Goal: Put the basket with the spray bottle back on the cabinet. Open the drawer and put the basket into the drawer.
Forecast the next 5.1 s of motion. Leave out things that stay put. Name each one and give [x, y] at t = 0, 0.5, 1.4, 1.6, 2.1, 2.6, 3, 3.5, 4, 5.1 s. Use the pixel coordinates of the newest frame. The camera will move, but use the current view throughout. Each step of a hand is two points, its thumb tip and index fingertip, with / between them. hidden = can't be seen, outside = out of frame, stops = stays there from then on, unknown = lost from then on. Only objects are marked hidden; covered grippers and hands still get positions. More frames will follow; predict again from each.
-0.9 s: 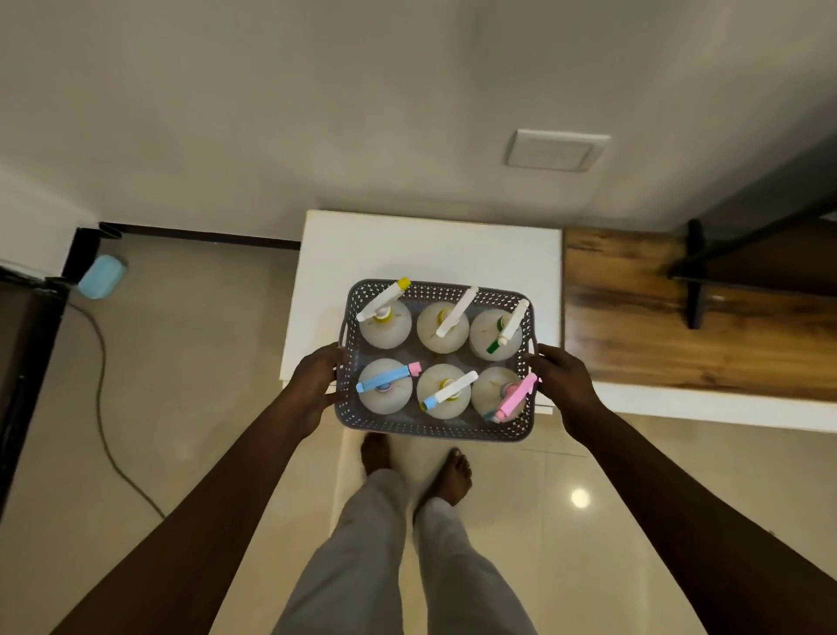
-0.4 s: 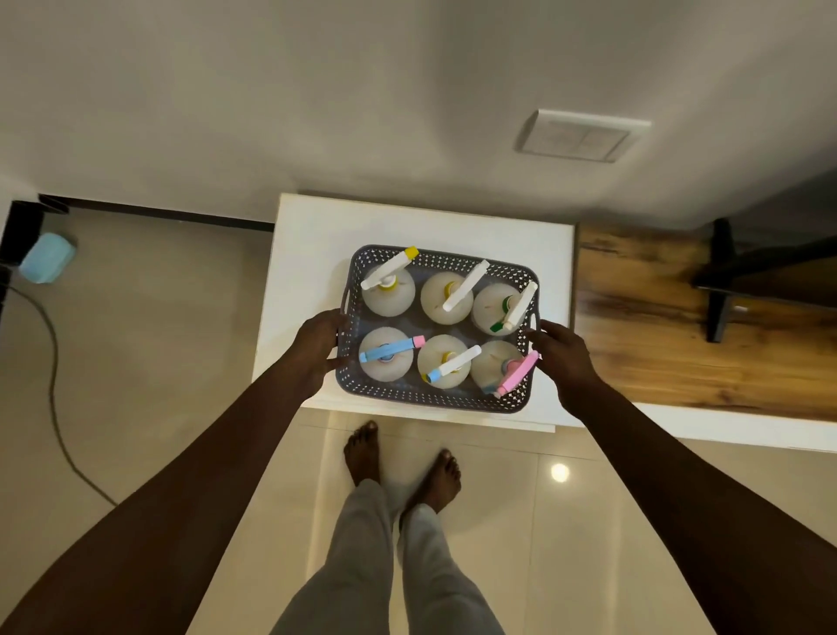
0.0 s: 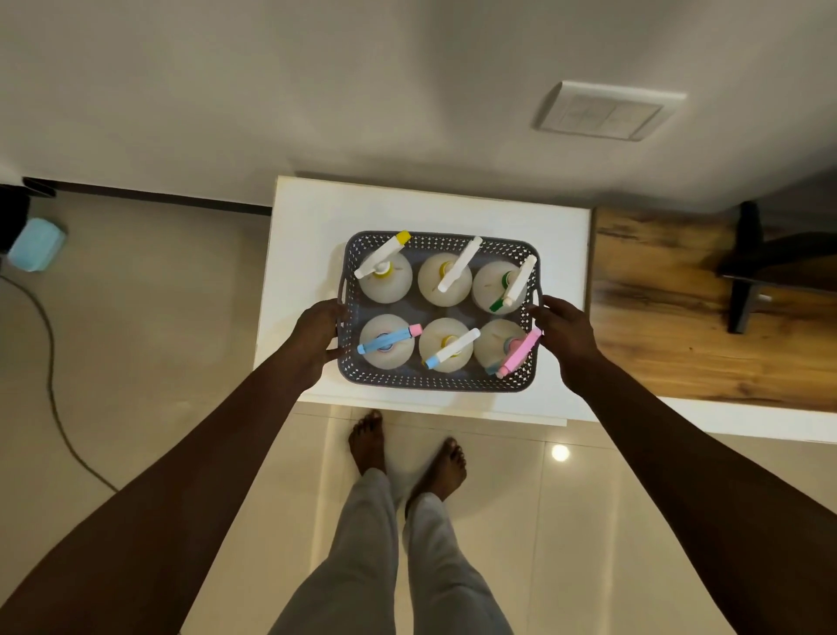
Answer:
gray basket of spray bottles: [439, 312] [441, 312] [441, 312] [441, 312] [441, 312] [441, 312] [441, 312] [441, 312] [438, 313] [403, 506]
white cabinet drawer: [425, 412] [425, 412] [411, 408] [414, 409] [406, 434] [404, 472] [403, 481] [402, 494] stops
left hand: [343, 308]/[351, 306] [267, 366]/[264, 349] [264, 397]/[264, 380] [265, 397]/[263, 383] [260, 448]/[262, 435] [250, 535]/[247, 514] [244, 567]/[240, 544] [223, 451]/[223, 425] [332, 318]/[337, 316] [292, 497]/[301, 486]
right hand: [531, 309]/[531, 301] [559, 396]/[565, 385] [539, 429]/[544, 430] [542, 436]/[556, 426] [546, 490]/[544, 500] [534, 572]/[530, 567] [530, 599]/[532, 599] [555, 491]/[568, 467] [536, 331]/[534, 335] [514, 523]/[506, 511]

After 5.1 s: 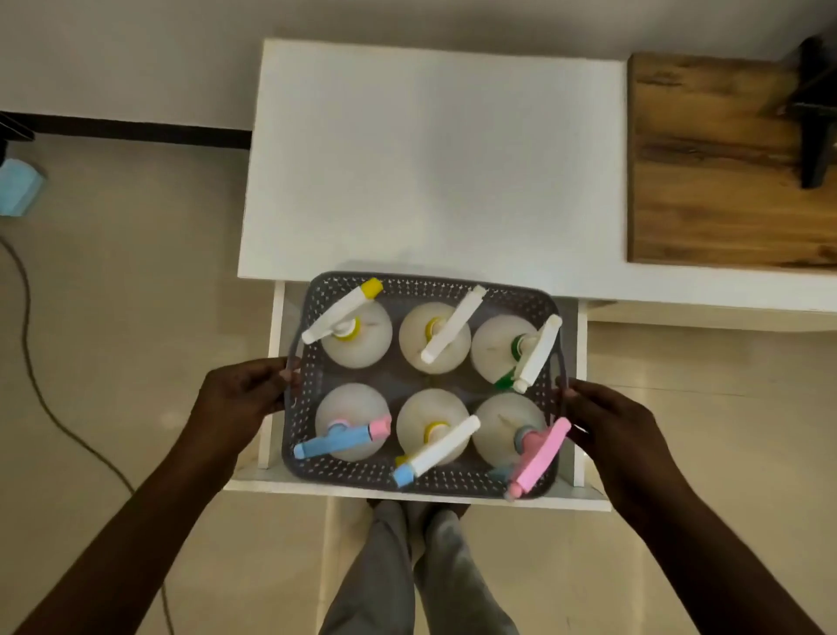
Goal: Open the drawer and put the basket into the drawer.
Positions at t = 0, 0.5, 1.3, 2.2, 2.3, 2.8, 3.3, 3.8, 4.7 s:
gray basket of spray bottles: [426, 386] [423, 396] [428, 367] [429, 364] [429, 364] [429, 364] [429, 364] [429, 364] hidden
white cabinet drawer: [421, 399] [421, 399] [421, 399] [421, 399] [425, 394] [425, 384] [426, 350] [429, 314] [438, 300]
left hand: [286, 373]/[298, 361] [311, 394]/[322, 384] [346, 374]/[348, 368] [246, 465]/[213, 447] [244, 478]/[218, 473] [247, 477]/[229, 462] [238, 366]/[239, 373] [240, 289]/[245, 300] [305, 290]/[312, 291]
right hand: [569, 395]/[557, 383] [535, 405]/[528, 394] [507, 377]/[506, 371] [591, 482]/[613, 464] [597, 498]/[621, 498] [591, 491]/[592, 495] [590, 411]/[587, 418] [590, 338]/[591, 343] [565, 328]/[573, 309]

